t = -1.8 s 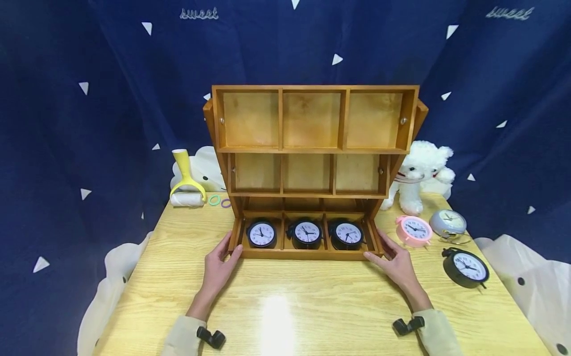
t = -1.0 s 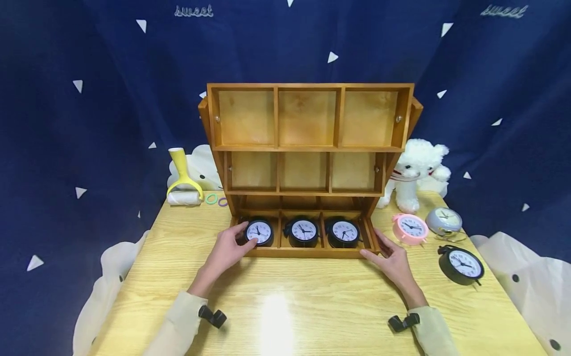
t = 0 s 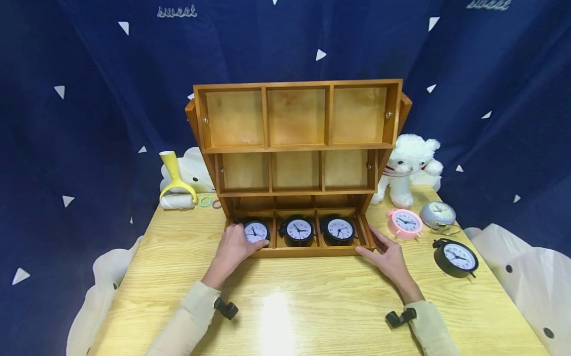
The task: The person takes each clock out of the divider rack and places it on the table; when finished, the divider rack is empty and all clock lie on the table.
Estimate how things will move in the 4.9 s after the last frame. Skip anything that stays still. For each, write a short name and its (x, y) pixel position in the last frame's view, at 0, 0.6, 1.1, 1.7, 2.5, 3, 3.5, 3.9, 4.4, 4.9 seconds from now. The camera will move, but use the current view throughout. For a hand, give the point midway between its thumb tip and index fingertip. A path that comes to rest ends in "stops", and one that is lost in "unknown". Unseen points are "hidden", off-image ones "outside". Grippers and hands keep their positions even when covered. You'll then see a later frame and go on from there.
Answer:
small black alarm clock: (255, 232) (256, 233) (255, 232) (249, 228) (220, 238) (196, 238) (195, 232) (198, 230) (204, 226) (203, 225)
left hand: (259, 241) (259, 239) (257, 234) (252, 230) (223, 240) (199, 241) (197, 234) (200, 231) (206, 226) (204, 225)

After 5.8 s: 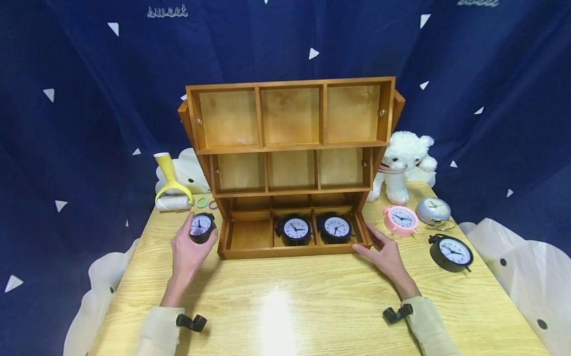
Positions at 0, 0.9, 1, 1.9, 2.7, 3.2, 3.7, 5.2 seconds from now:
small black alarm clock: (295, 229) (295, 229) (295, 229) (295, 229) (296, 229) (297, 229) (296, 229) (284, 224)
left hand: (207, 221) (260, 229) (266, 229) (285, 228) (297, 229) (299, 230) (299, 232) (288, 227)

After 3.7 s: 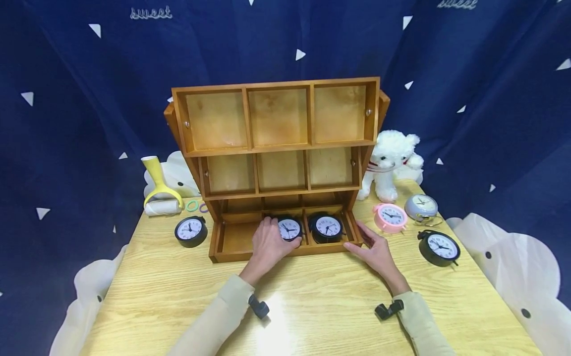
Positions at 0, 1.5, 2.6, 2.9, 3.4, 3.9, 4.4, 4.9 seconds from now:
small black alarm clock: (288, 229) (276, 225) (230, 243) (208, 243) (170, 234) (149, 233) (152, 238) (152, 236)
left hand: (291, 232) (279, 228) (233, 246) (212, 245) (172, 236) (151, 233) stops

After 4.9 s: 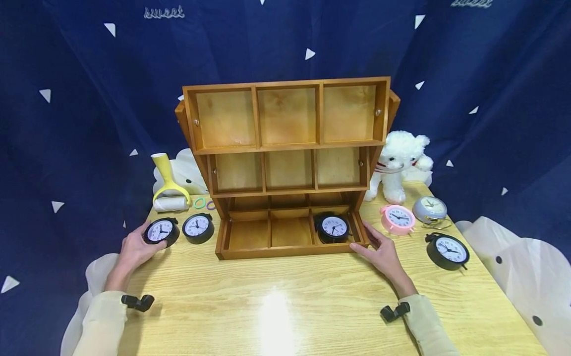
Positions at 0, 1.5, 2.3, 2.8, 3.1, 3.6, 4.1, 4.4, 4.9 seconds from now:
left hand: (160, 232) (266, 227) (317, 228) (330, 226) (334, 227) (338, 232) (338, 232) (337, 228) (339, 227)

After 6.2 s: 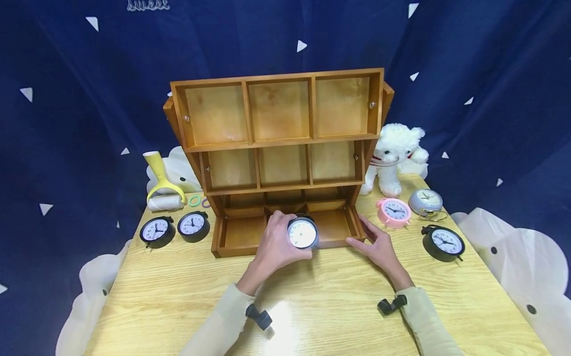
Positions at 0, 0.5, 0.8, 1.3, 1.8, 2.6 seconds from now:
small black alarm clock: (302, 233) (274, 240) (259, 241) (232, 255) (186, 263) (182, 270)
left hand: (306, 235) (279, 243) (264, 244) (237, 257) (192, 263) (186, 270)

